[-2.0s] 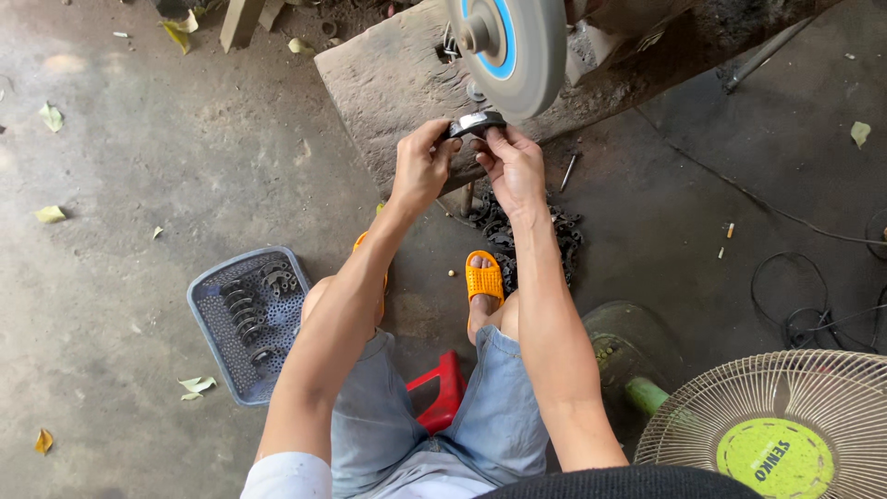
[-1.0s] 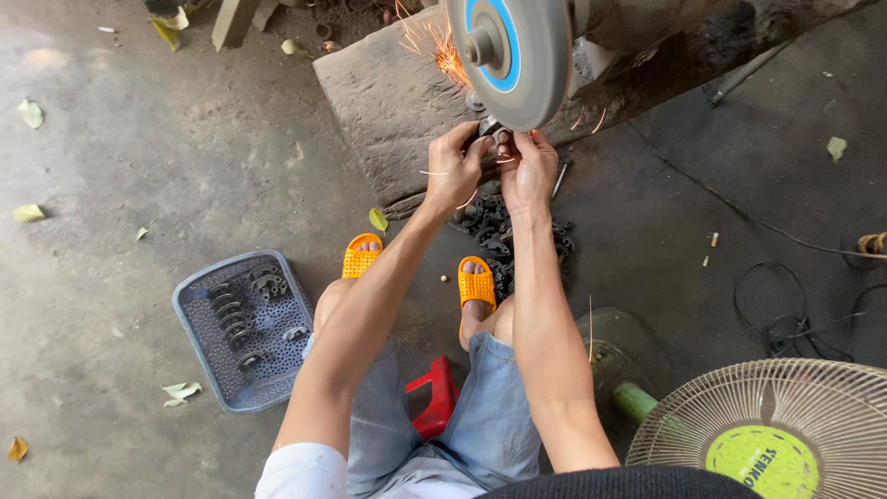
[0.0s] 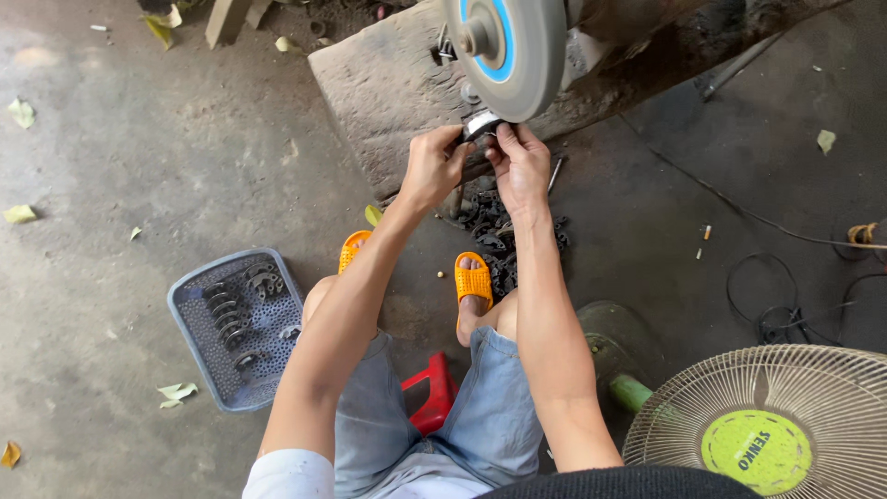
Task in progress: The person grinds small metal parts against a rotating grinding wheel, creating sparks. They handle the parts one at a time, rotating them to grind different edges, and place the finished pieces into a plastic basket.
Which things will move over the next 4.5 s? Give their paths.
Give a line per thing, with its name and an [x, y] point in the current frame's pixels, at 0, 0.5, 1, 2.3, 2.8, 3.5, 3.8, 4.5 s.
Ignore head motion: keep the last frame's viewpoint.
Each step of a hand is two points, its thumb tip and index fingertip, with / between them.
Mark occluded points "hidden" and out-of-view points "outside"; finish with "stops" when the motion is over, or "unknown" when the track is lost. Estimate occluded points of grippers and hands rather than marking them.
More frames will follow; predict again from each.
curved dark metal part: [481, 125] [492, 118] [486, 119] [481, 119] [478, 119] [453, 119] [483, 126] [486, 120]
left hand: [470, 141]/[470, 136] [485, 129]/[484, 123] [486, 126]/[481, 121] [469, 133]/[472, 129] [468, 128]/[468, 123] [433, 131]/[434, 122] [468, 150]/[468, 146] [477, 135]/[471, 140]
right hand: [500, 124]/[498, 121] [513, 113]/[512, 111] [512, 115]/[510, 112] [501, 116]/[498, 117] [501, 118]/[500, 113] [465, 123]/[463, 117] [499, 129]/[496, 129] [509, 116]/[507, 115]

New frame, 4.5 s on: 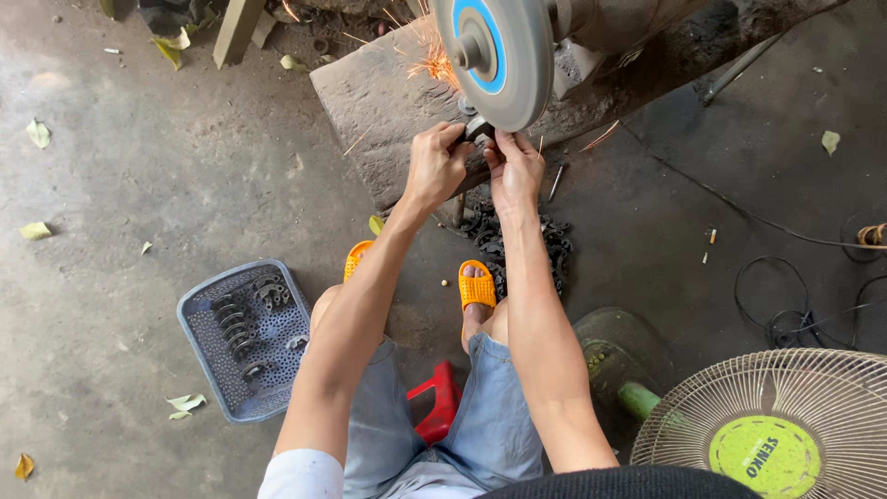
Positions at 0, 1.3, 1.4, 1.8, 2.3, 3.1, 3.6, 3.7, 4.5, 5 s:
curved dark metal part: [478, 129] [474, 133] [470, 130] stops
left hand: [470, 143]/[464, 148] [463, 153]/[465, 152] [457, 151]/[456, 152] [460, 145]/[457, 146] [443, 150]/[444, 139] [447, 148]/[447, 139] [459, 145]/[459, 142] [450, 145]/[449, 144] [447, 152]/[446, 148] [452, 145]/[452, 136]
right hand: [501, 124]/[499, 123] [497, 133]/[492, 130] [489, 130]/[485, 128] [490, 125]/[487, 125] [471, 134]/[469, 132] [477, 128]/[473, 128] [491, 129]/[486, 129] [480, 127]/[476, 128] [476, 133]/[472, 132] [484, 126]/[481, 127]

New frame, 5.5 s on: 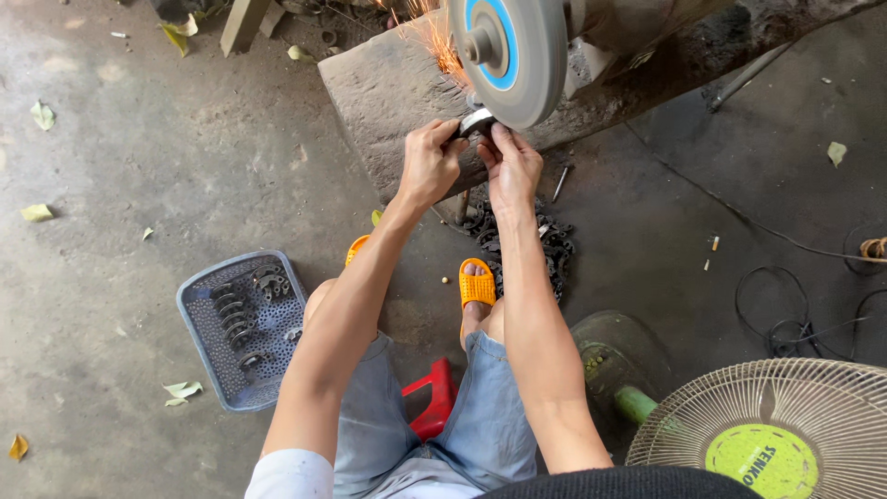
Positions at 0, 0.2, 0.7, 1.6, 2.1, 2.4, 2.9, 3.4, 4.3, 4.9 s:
curved dark metal part: [475, 122] [456, 125] [510, 137] [505, 130] [513, 131] [494, 131] [507, 132] [510, 130] [504, 132] [494, 131]
left hand: [465, 139]/[463, 133] [439, 144]/[439, 137] [505, 148]/[500, 157] [500, 135]/[501, 127] [510, 135]/[512, 133] [489, 146]/[489, 141] [502, 133]/[499, 128] [512, 134]/[510, 133] [499, 139]/[498, 130] [476, 143]/[480, 137]
right hand: [497, 125]/[494, 125] [468, 127]/[467, 124] [538, 130]/[536, 128] [536, 122]/[529, 123] [546, 121]/[540, 120] [517, 123]/[515, 121] [535, 126]/[531, 126] [545, 122]/[540, 120] [533, 118]/[526, 126] [514, 137]/[511, 133]

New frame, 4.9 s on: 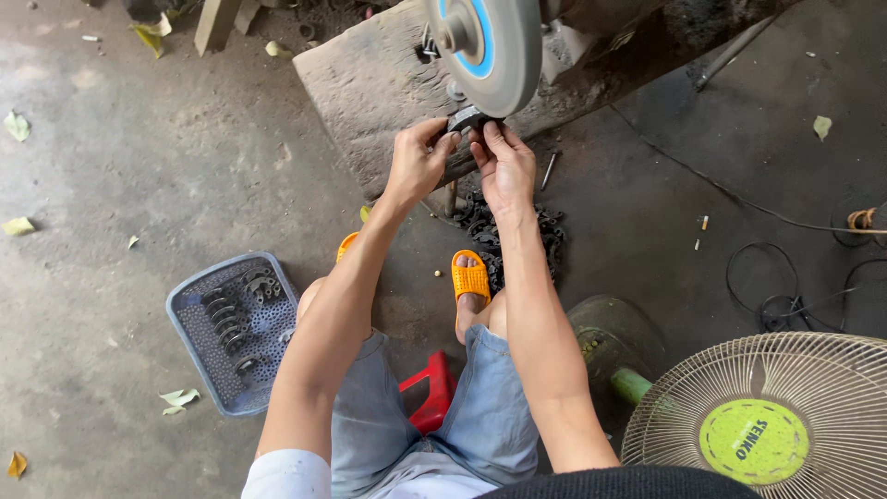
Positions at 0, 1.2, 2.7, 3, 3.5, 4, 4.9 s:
curved dark metal part: [468, 119] [447, 108] [441, 107] [441, 120] [454, 112] stops
left hand: [451, 132]/[455, 126] [431, 120]/[429, 121] [425, 129]/[426, 128] [421, 136]/[423, 126] [436, 138]/[438, 133] stops
right hand: [490, 124]/[486, 121] [467, 114]/[464, 110] [454, 113]/[452, 113] [453, 127]/[453, 123] [465, 118]/[462, 119] stops

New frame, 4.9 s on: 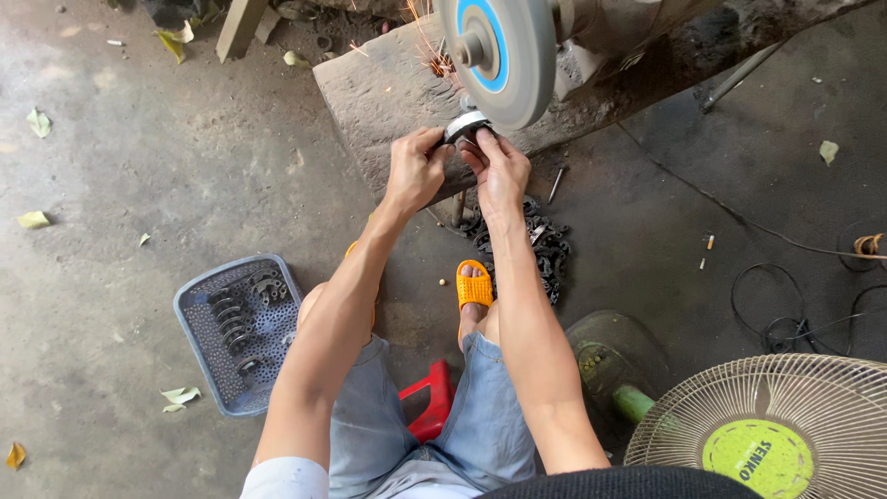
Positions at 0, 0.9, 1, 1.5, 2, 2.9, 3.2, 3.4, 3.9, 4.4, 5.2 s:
curved dark metal part: [466, 125] [464, 120] [455, 122] [467, 130] [464, 125] [466, 133] [492, 133] [514, 137] [483, 135] [470, 140] [491, 131]
left hand: [450, 146]/[450, 142] [450, 136]/[445, 139] [437, 138]/[434, 137] [449, 150]/[447, 147] [452, 144]/[452, 144] [450, 150]/[447, 138] [472, 139]/[476, 142] [492, 135]/[495, 146] [471, 154]/[477, 160] [454, 164]/[458, 163] [488, 140]/[479, 133]
right hand: [481, 131]/[477, 131] [480, 127]/[477, 129] [467, 129]/[463, 130] [479, 132]/[477, 131] [483, 126]/[480, 128] [481, 139]/[477, 134] [511, 141]/[505, 138] [526, 143]/[518, 141] [502, 131]/[498, 134] [484, 141]/[481, 138] [515, 132]/[513, 130]

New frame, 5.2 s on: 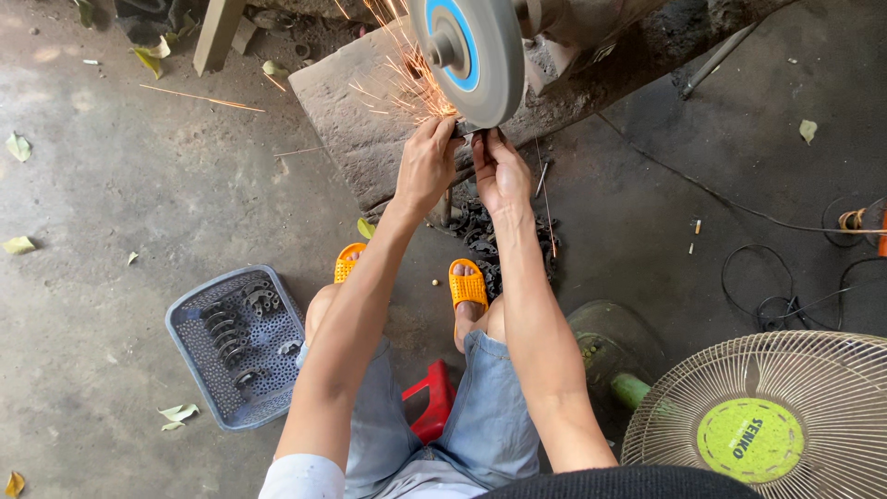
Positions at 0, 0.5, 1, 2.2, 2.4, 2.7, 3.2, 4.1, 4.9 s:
curved dark metal part: [468, 129] [458, 138] [458, 143] [449, 121] [430, 131] [450, 133] [456, 123] [445, 134] [441, 124]
left hand: [465, 138]/[456, 132] [444, 157]/[436, 152] [447, 162]/[440, 155] [438, 125]/[433, 124] [414, 139]/[411, 132] [431, 145]/[430, 140] [448, 130]/[441, 135] [428, 155]/[427, 155] [423, 145]/[425, 148]
right hand: [493, 128]/[490, 127] [473, 136]/[472, 133] [470, 144]/[470, 141] [465, 129]/[461, 126] [442, 138]/[442, 135] [462, 141]/[459, 136] [475, 130]/[470, 128] [458, 139]/[457, 135] [455, 126]/[453, 126]

